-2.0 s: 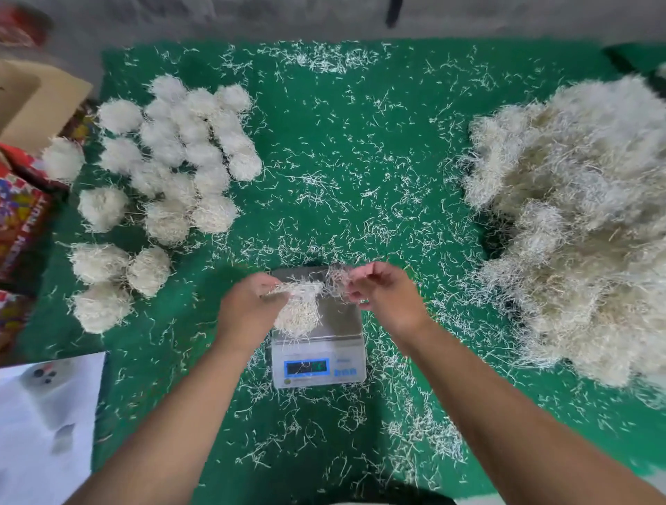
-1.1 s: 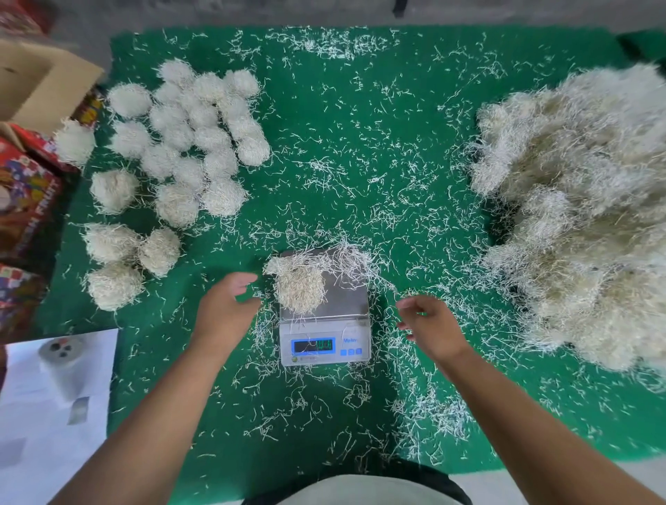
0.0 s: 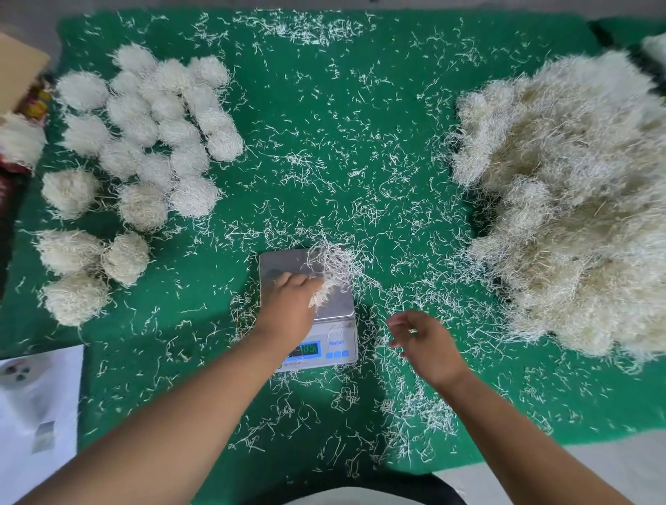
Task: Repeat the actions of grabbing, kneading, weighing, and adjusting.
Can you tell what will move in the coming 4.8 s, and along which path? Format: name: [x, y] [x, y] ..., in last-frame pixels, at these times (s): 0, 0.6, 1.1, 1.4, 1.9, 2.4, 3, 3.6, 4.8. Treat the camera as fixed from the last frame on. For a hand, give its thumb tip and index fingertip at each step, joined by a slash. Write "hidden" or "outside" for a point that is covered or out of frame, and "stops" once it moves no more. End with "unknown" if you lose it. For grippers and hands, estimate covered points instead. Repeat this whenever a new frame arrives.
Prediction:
ball of pale shredded fibers: [310, 291] [346, 388] [236, 348] [306, 278] [293, 292] [293, 292] [293, 292] [293, 292] [320, 342]
left hand: [303, 305]/[320, 272] [350, 387]/[344, 366] [238, 353]/[243, 339] [316, 298]/[302, 260] [239, 334]/[220, 305] [207, 373]/[192, 350] [223, 373]/[207, 348] [251, 349]/[233, 321] [319, 361]/[320, 317]
right hand: [393, 323]/[386, 322] [450, 283]/[450, 295] [452, 342]/[475, 326] [395, 397]/[401, 368] [431, 386]/[430, 380] [386, 365]/[380, 360] [402, 394]/[393, 393] [424, 403]/[417, 400] [460, 438]/[453, 433]

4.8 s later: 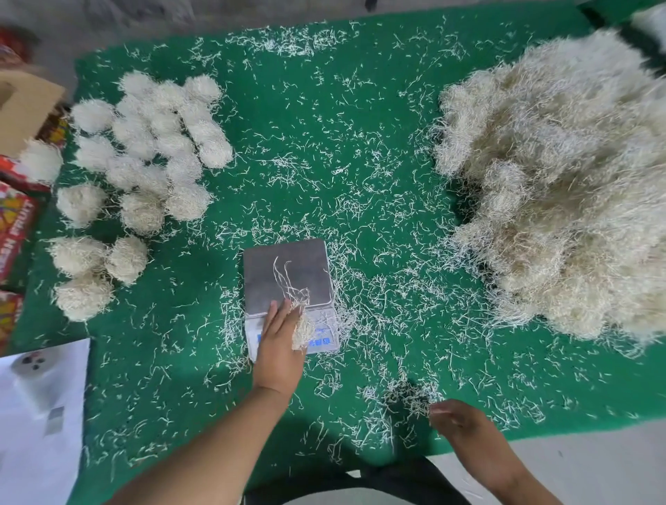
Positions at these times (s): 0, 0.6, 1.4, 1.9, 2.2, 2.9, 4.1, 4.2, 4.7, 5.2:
ball of pale shredded fibers: [300, 329] [398, 352] [323, 419] [340, 378] [362, 367] [465, 376] [482, 380] [488, 379] [476, 364] [419, 347]
left hand: [299, 348]/[298, 304] [390, 365]/[393, 323] [312, 438]/[321, 408] [352, 372]/[351, 358] [369, 363]/[347, 326] [498, 326]/[474, 336] [527, 359]/[505, 369] [510, 334]/[502, 381] [468, 343]/[484, 305] [425, 324]/[431, 311]
right hand: [433, 417]/[426, 413] [473, 413]/[467, 410] [439, 414]/[432, 409] [348, 340]/[339, 371] [389, 352]/[422, 384] [513, 313]/[490, 286] unknown

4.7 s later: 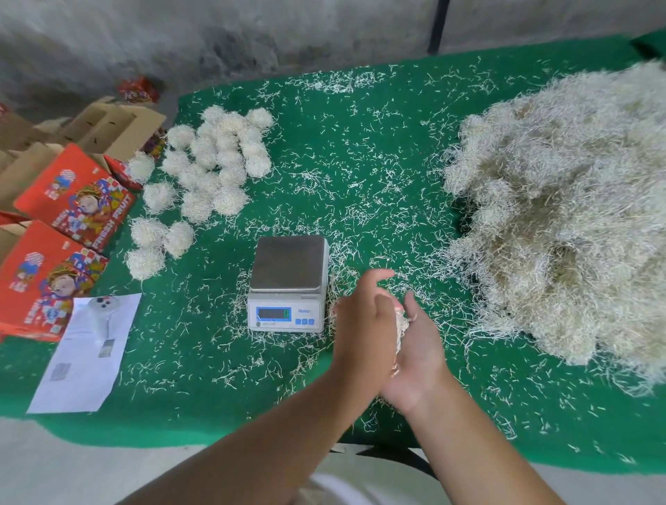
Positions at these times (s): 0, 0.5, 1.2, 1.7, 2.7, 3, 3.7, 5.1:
ball of pale shredded fibers: [398, 331] [361, 317] [272, 275] [283, 257] stops
left hand: [378, 301]/[398, 274] [356, 289]/[368, 282] [251, 278]/[249, 268] [228, 273]/[237, 264] [267, 399]/[281, 378] [262, 420]/[277, 405] [261, 410]/[274, 396] [206, 353]/[212, 348]
right hand: [407, 292]/[363, 296] [348, 298]/[336, 295] [271, 274]/[279, 272] [308, 255]/[301, 251] [245, 384]/[245, 393] [254, 403]/[252, 411] [250, 399]/[249, 411] [409, 331]/[407, 334]

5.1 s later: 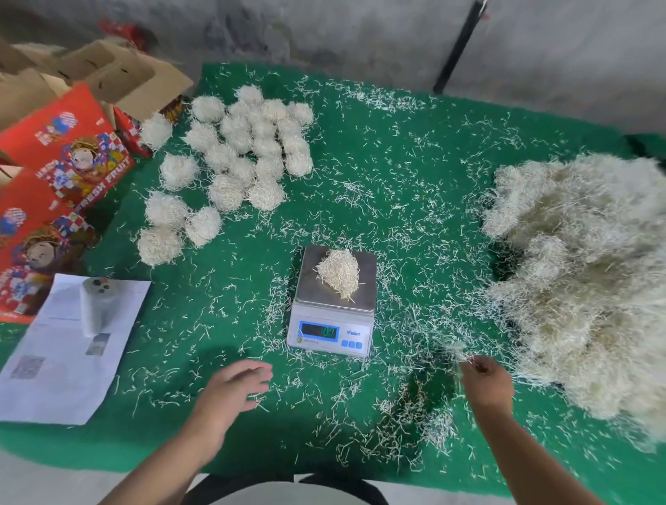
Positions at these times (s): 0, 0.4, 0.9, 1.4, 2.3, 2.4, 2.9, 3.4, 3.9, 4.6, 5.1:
ball of pale shredded fibers: [339, 272] [339, 272] [333, 265] [351, 225] [328, 157] [326, 151] [318, 125] stops
left hand: [265, 373]/[272, 368] [241, 383]/[245, 378] [204, 388]/[212, 384] [269, 275]/[275, 268] unknown
right hand: [468, 371]/[466, 373] [412, 316]/[431, 299] [334, 281]/[339, 246] [346, 235]/[360, 206] unknown

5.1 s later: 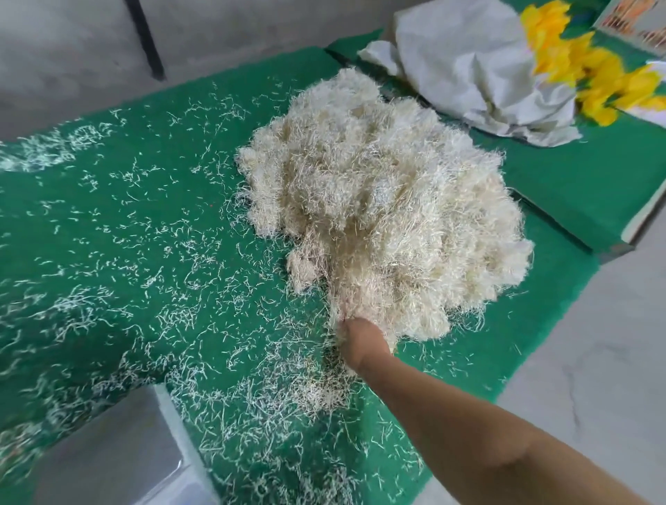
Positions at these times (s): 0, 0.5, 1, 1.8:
ball of pale shredded fibers: hidden hidden [346, 408] [360, 445]

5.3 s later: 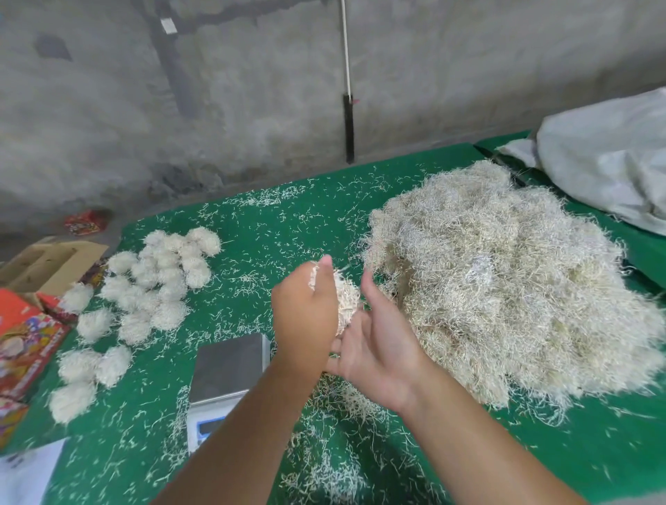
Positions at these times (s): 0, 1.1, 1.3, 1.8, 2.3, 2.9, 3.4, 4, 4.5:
ball of pale shredded fibers: [339, 300] [276, 417] [250, 433] [183, 464] [164, 392] [219, 358] stops
loose tuft of pale fibers: hidden hidden hidden [381, 408] [366, 394] [357, 393] [357, 393] [349, 404] [273, 459]
left hand: [324, 257]/[322, 294] [278, 398]/[258, 368] [237, 419]/[230, 385] [182, 453]/[188, 414] [160, 384]/[169, 380] [211, 365]/[203, 341] [135, 434]/[140, 423] [152, 481]/[160, 470] [271, 465]/[282, 441]
right hand: [355, 269]/[313, 304] [283, 364]/[309, 374] [272, 375]/[287, 409] [398, 364]/[416, 400] [378, 390]/[406, 397] [383, 471]/[385, 470] [351, 437]/[353, 426] [320, 418]/[321, 425] [287, 470]/[276, 445]

